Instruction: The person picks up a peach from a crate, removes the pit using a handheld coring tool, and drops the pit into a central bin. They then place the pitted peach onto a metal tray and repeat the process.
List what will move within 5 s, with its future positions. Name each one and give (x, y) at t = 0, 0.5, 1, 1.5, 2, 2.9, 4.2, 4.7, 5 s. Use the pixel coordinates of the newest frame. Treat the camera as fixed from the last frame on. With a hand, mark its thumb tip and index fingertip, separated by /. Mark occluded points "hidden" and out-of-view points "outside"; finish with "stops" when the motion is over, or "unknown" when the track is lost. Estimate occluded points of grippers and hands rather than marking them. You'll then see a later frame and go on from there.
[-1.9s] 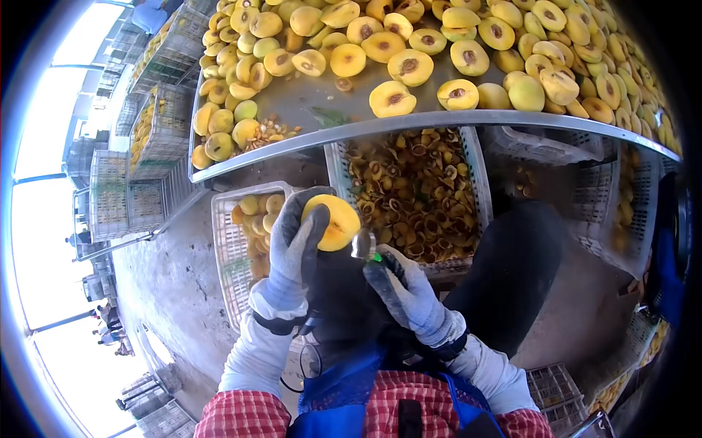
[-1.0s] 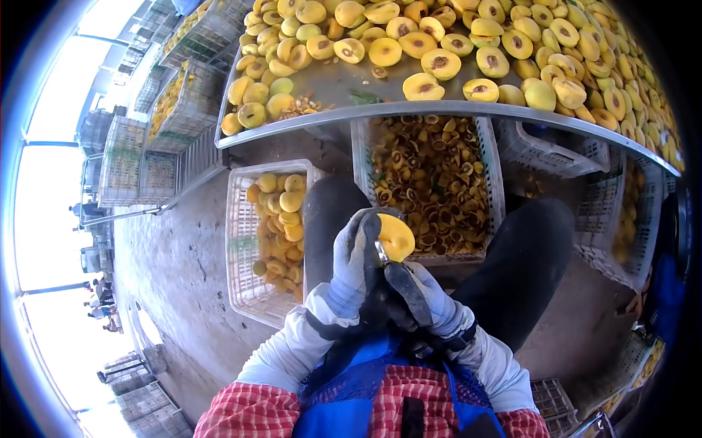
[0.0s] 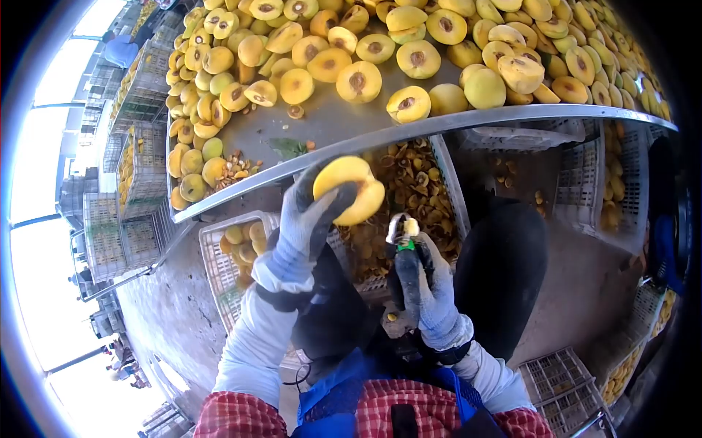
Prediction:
green-collared coring tool: (404, 243) (369, 290) (371, 315) (363, 268) (387, 243) (366, 297) (368, 284) (380, 298) (372, 292)
yellow peach half: (349, 191) (349, 269) (327, 282) hidden hidden hidden hidden hidden hidden
yellow peach half: (296, 85) (296, 85) (296, 85) (296, 85) (347, 206) (297, 285) hidden hidden hidden
yellow peach half: (260, 93) (260, 93) (260, 93) (260, 93) (260, 93) (260, 93) (346, 263) (361, 288) (359, 287)
left hand: (345, 187)/(347, 162) (338, 266)/(349, 240) (312, 277)/(322, 265) (283, 107)/(264, 89) (355, 189)/(355, 173) (299, 279)/(291, 261) (336, 251)/(341, 225) (352, 280)/(358, 253) (351, 279)/(363, 252)
right hand: (398, 257)/(394, 253) (365, 306)/(364, 289) (390, 300)/(362, 344) (375, 268)/(359, 299) (382, 256)/(378, 261) (381, 286)/(360, 325) (368, 299)/(372, 285) (371, 312)/(370, 300) (371, 305)/(363, 307)

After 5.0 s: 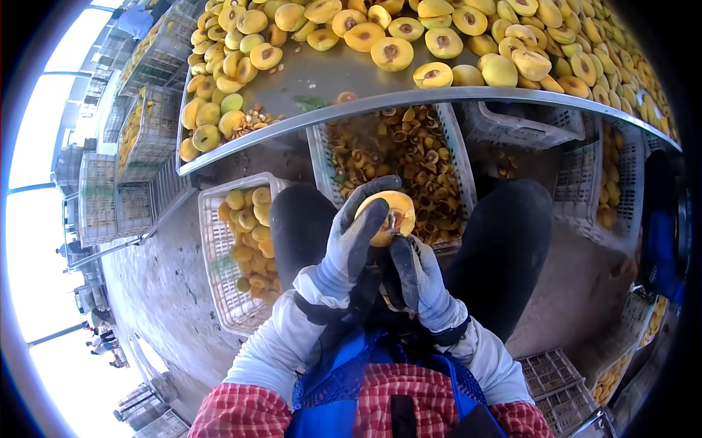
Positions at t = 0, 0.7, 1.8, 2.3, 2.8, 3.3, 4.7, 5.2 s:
green-collared coring tool: (395, 232) (373, 255) (397, 232) (485, 92) (518, 89) (474, 108) (396, 242) (401, 228)
yellow peach half: (387, 217) (372, 228) hidden hidden hidden hidden hidden hidden
yellow peach half: hidden hidden hidden hidden hidden (351, 30) (391, 227) (351, 241)
left hand: (383, 202)/(393, 183) (377, 217)/(386, 209) (247, 259)/(232, 250) outside outside (363, 42)/(343, 16) (386, 211)/(401, 202) (344, 227)/(357, 213)
right hand: (394, 243)/(383, 250) (390, 242)/(380, 277) (414, 227)/(395, 260) (494, 92)/(472, 115) (527, 90)/(504, 110) (481, 111)/(463, 134) (401, 258)/(383, 263) (379, 253)/(382, 236)

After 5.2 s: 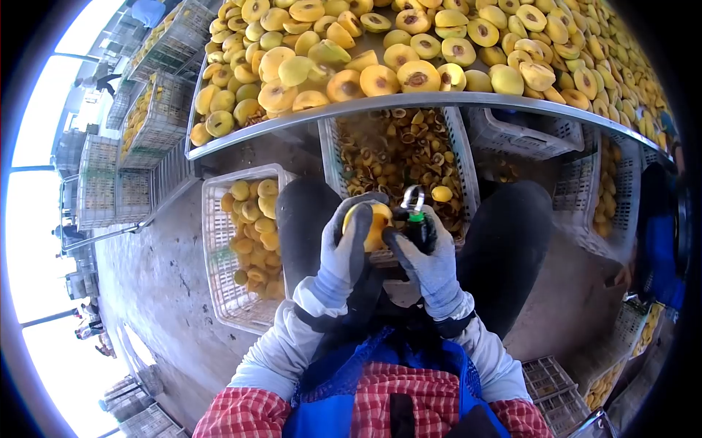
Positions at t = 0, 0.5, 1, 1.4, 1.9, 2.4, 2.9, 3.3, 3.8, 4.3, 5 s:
green-collared coring tool: (416, 215) (423, 209) (410, 186) (425, 175) (398, 200) (405, 224) (404, 241) (398, 244) (400, 225) (417, 191) (400, 208)
yellow peach half: (369, 224) (237, 222) hidden hidden hidden hidden hidden hidden hidden hidden hidden
yellow peach half: (278, 96) (278, 96) (286, 81) (288, 88) (380, 168) (401, 196) (398, 208) (406, 220) (238, 214) hidden hidden
yellow peach half: (310, 102) (310, 102) (310, 102) (310, 102) (310, 102) (310, 102) (310, 102) (310, 102) (310, 102) (322, 92) (382, 184)
left hand: (363, 209)/(375, 198) (244, 221)/(229, 210) (290, 82)/(280, 72) (284, 90)/(281, 80) (374, 163)/(363, 146) (395, 184)/(399, 160) (405, 208)/(396, 179) (384, 202)/(399, 199) (242, 213)/(221, 205) (329, 96)/(315, 79) (375, 172)/(374, 163)
right hand: (395, 238)/(397, 222) (405, 227)/(406, 226) (402, 198)/(400, 190) (420, 179)/(411, 185) (388, 210)/(396, 206) (401, 234)/(392, 228) (417, 234)/(402, 268) (411, 234)/(398, 276) (416, 222)/(391, 254) (420, 200)/(401, 213) (396, 222)/(395, 209)

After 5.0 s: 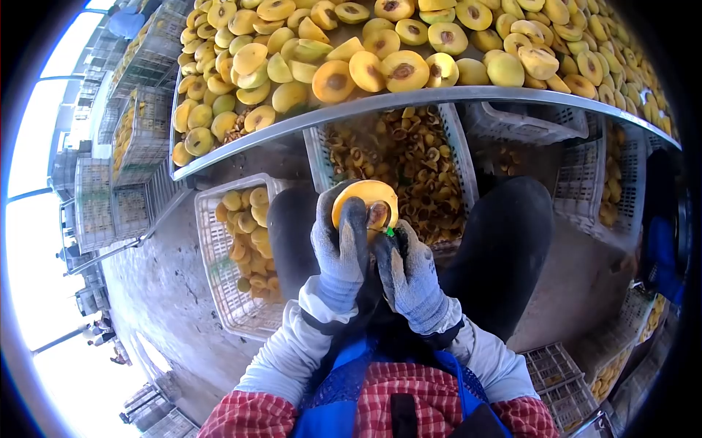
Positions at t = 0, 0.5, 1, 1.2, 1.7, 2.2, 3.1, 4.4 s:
green-collared coring tool: (388, 232) (390, 251) (403, 259) (401, 245) (409, 207) (398, 215) (388, 254) (388, 217)
yellow peach half: (366, 209) (382, 236) (320, 242) (238, 225) hidden hidden hidden hidden
yellow peach half: (291, 97) (291, 97) (291, 97) (291, 97) (294, 86) (380, 197) (381, 237) hidden
left hand: (355, 202)/(355, 186) (388, 221)/(393, 198) (291, 231)/(311, 215) (241, 220)/(224, 211) (303, 95)/(284, 79) (363, 192)/(382, 168) (374, 230)/(375, 205) (294, 90)/(266, 72)
right hand: (383, 250)/(383, 232) (397, 262)/(376, 278) (420, 248)/(404, 285) (416, 240)/(398, 277) (420, 211)/(397, 238) (392, 232)/(397, 222) (392, 264)/(377, 262) (399, 218)/(377, 249)

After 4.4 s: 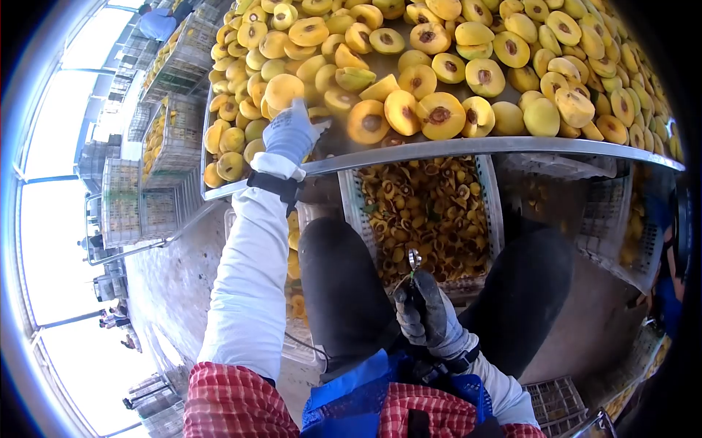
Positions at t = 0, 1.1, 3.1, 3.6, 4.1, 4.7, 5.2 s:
green-collared coring tool: (414, 269) (419, 315) (412, 311) (402, 287) (434, 248) (421, 311) (425, 320)
yellow peach half: (317, 116) (418, 295) hidden hidden hidden hidden hidden
yellow peach half: hidden (330, 166) (423, 295) hidden hidden hidden hidden
yellow peach half: hidden (307, 130) (307, 130) (307, 130) (365, 190) (422, 293) (287, 274)
left hand: (328, 127)/(299, 104) (403, 284)/(415, 264) (398, 268)/(415, 262) (277, 191)/(269, 184) (367, 189)/(356, 156) (416, 280)/(425, 255) (289, 268)/(284, 253)
right hand: (424, 272)/(400, 299) (410, 326)/(413, 313) (420, 308)/(397, 339) (420, 287)/(398, 319) (427, 261)/(422, 269) (415, 330)/(408, 314) (440, 310)/(418, 350)

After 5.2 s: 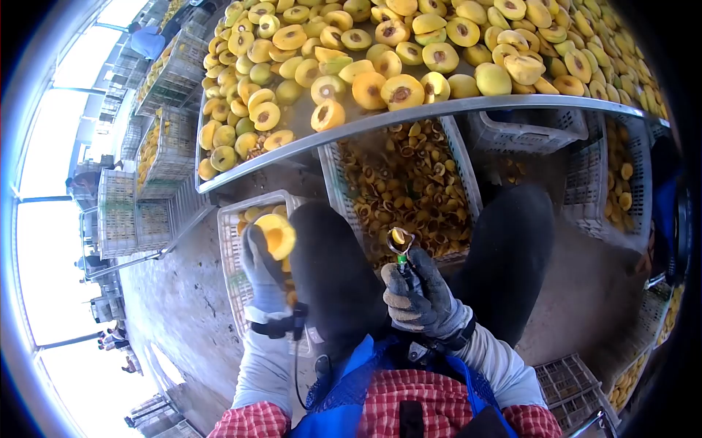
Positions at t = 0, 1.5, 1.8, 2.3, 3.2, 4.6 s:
green-collared coring tool: (401, 256) (393, 254) (397, 269) (403, 221) (398, 248) (410, 267)
yellow peach half: (279, 140) (399, 236) (314, 254) hidden hidden hidden
yellow peach half: (328, 115) (328, 115) (328, 115) (334, 110) (370, 226) (413, 235)
left hand: (274, 231)/(271, 222) (375, 223)/(389, 215) (293, 249)/(293, 235) (339, 112)/(316, 97) (348, 222)/(359, 196) (418, 230)/(421, 209)
right hand: (416, 248)/(398, 286) (397, 270)/(379, 278) (409, 257)/(392, 300) (411, 225)/(389, 253) (393, 256)/(403, 242) (425, 255)/(404, 288)

